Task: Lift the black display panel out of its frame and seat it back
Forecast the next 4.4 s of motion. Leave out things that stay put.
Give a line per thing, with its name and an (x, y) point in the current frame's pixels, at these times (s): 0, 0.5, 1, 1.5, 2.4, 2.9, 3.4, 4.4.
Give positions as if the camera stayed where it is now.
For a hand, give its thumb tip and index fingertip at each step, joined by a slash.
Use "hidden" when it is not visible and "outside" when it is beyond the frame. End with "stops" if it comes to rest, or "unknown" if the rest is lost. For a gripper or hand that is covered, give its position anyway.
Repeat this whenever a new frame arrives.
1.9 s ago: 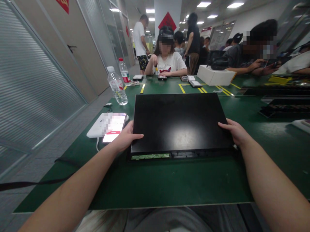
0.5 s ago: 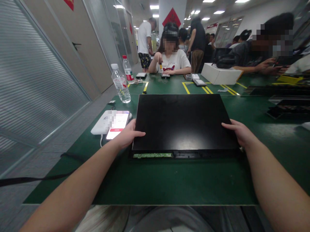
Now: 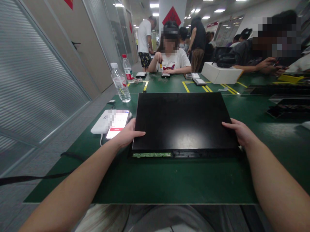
black display panel: (184, 121) (184, 120) (184, 119) (184, 120) (182, 121) (180, 122) (178, 125) (177, 123)
left hand: (147, 134)/(144, 121) (146, 133)/(143, 113) (146, 133)/(142, 114) (146, 133)/(142, 114) (147, 133)/(144, 115) (147, 133)/(144, 119) (146, 134)/(143, 122) (145, 128)/(141, 114)
right hand: (220, 125)/(219, 120) (220, 125)/(220, 120) (221, 125)/(221, 120) (221, 126)/(220, 120) (219, 124)/(220, 122) (216, 126)/(216, 124) (214, 127)/(215, 125) (215, 125)/(218, 124)

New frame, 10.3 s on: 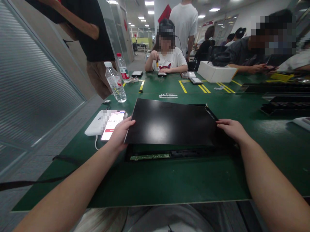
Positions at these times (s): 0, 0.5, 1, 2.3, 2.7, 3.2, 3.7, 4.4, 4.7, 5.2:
black display panel: (172, 122) (172, 123) (172, 123) (176, 125) stops
left hand: (136, 123)/(139, 115) (138, 123)/(141, 116) (139, 124)/(138, 114) (140, 130)/(140, 125) (139, 131)/(140, 127) (139, 132)/(139, 126) (140, 132)/(138, 124) (141, 153)/(147, 136) (142, 153)/(151, 138) (141, 151)/(153, 142)
right hand: (217, 125)/(215, 125) (218, 126)/(216, 125) (218, 125)/(216, 125) (219, 126)/(217, 124) (222, 129)/(216, 124) stops

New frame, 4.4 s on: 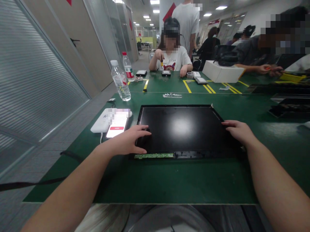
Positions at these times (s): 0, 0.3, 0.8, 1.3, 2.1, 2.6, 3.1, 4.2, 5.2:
left hand: (145, 152)/(151, 135) (145, 151)/(154, 137) (144, 150)/(156, 141) (144, 147)/(157, 142) (144, 148)/(156, 139) (144, 148)/(154, 136) (173, 154)/(178, 146) (175, 149)/(177, 152) (168, 145)/(172, 147)
right hand: (227, 128)/(221, 125) (227, 129)/(221, 125) (227, 129)/(220, 125) (227, 129)/(221, 125) (231, 115)/(229, 99) (233, 139)/(224, 103) (208, 146)/(193, 117) (187, 158)/(181, 124) (209, 121)/(182, 115)

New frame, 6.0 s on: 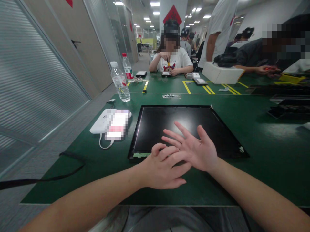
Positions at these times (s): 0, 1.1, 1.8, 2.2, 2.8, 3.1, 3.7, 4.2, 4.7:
left hand: (182, 178)/(191, 167) (180, 166)/(183, 153) (173, 152)/(177, 143) (170, 148)/(173, 151) (173, 152)/(176, 154) (169, 146)/(172, 146) (154, 131)/(157, 134) (135, 125)/(140, 122) (137, 131)/(137, 132)
right hand: (200, 124)/(172, 121) (193, 126)/(169, 126) (189, 129)/(161, 140) (185, 132)/(159, 153) (184, 133)/(158, 149) (186, 131)/(161, 149) (200, 121)/(173, 134) (219, 123)/(219, 122) (222, 127)/(224, 128)

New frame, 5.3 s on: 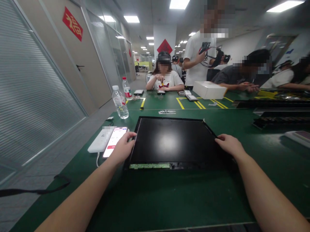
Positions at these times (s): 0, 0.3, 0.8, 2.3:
black display panel: (174, 139) (174, 139) (175, 138) (180, 135)
left hand: (135, 140)/(137, 136) (142, 140)/(138, 134) (143, 142)/(141, 133) (142, 137)/(138, 124)
right hand: (215, 139)/(216, 140) (215, 139)/(215, 140) (214, 139)/(215, 140) (215, 132)/(213, 135)

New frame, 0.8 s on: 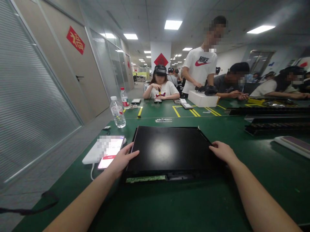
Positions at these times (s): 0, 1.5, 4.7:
left hand: (140, 151)/(138, 142) (138, 146)/(135, 133) (145, 162)/(143, 152)
right hand: (210, 146)/(210, 147) (210, 139)/(209, 142) unknown

